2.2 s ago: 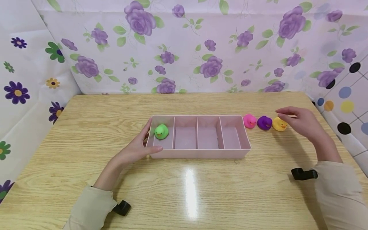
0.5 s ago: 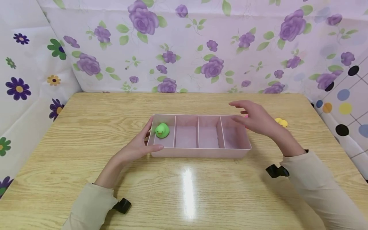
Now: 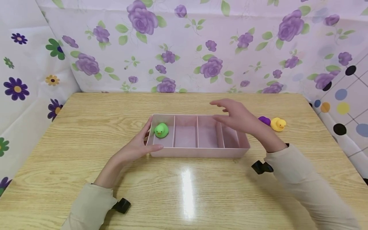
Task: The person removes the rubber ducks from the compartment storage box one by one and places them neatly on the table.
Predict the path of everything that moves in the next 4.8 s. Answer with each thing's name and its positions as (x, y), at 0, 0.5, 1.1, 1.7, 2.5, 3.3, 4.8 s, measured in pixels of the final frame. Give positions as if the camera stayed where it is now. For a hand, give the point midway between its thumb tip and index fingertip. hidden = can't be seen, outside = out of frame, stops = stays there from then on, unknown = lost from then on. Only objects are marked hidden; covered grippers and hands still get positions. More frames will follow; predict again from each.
right hand: (209, 110) (190, 112) (171, 115) (160, 118) (154, 126) (156, 132) (155, 129)

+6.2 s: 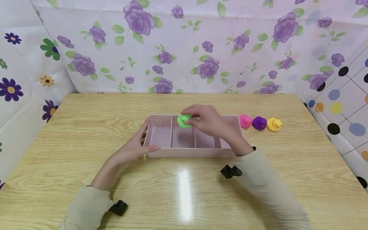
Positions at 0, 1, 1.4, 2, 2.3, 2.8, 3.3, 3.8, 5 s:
green rubber duck: (185, 121) (216, 117) (225, 117) (241, 116) (250, 115) (266, 115) (281, 115) (288, 115) (288, 127)
right hand: (181, 119) (212, 115) (222, 115) (237, 112) (246, 111) (262, 110) (276, 110) (284, 111) (284, 123)

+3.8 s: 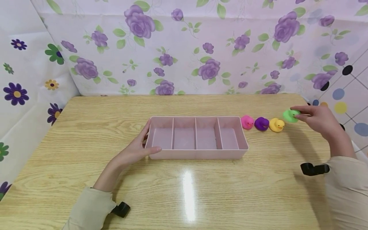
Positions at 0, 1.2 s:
green rubber duck: (291, 116) (291, 127)
right hand: (287, 111) (287, 123)

